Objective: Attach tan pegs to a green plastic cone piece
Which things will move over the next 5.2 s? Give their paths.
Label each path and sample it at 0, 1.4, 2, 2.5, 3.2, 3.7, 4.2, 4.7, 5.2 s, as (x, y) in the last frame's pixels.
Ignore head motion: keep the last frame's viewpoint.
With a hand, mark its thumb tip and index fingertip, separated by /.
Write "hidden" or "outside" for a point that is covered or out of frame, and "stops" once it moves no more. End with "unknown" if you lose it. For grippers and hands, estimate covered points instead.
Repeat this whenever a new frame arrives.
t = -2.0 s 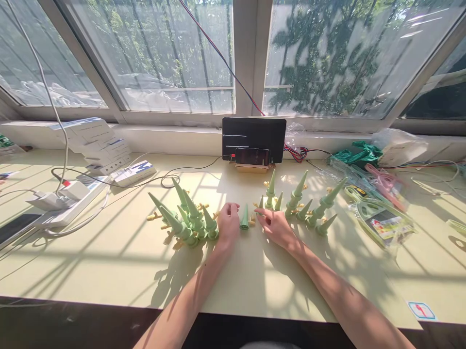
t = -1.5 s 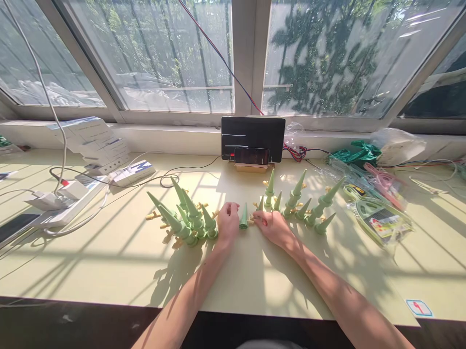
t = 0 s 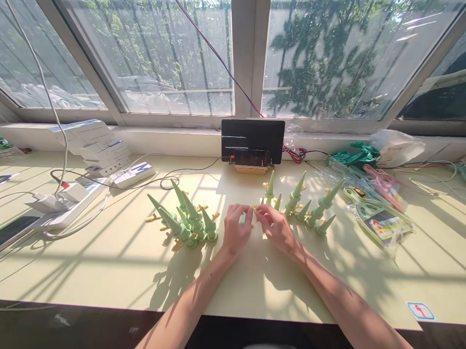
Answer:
green plastic cone: (243, 218) (243, 218) (243, 217) (245, 216) (245, 213) (244, 207) (243, 206) stops
left hand: (251, 209)/(253, 216) (250, 210)/(252, 219) (248, 211)/(247, 213) (248, 216)/(246, 215) (247, 215)/(247, 216) (247, 203)/(247, 212) stops

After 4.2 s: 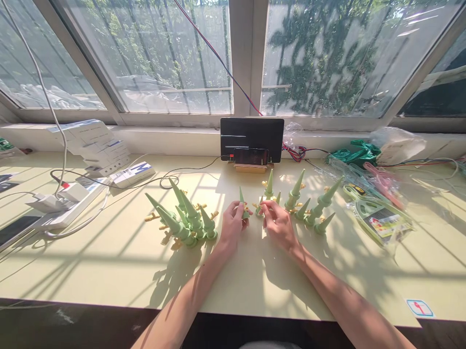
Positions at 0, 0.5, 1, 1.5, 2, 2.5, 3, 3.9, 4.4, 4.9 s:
right hand: (263, 206)/(260, 209) (261, 208)/(258, 210) (261, 207)/(260, 209) (260, 210)/(258, 209) (258, 211)/(256, 210) stops

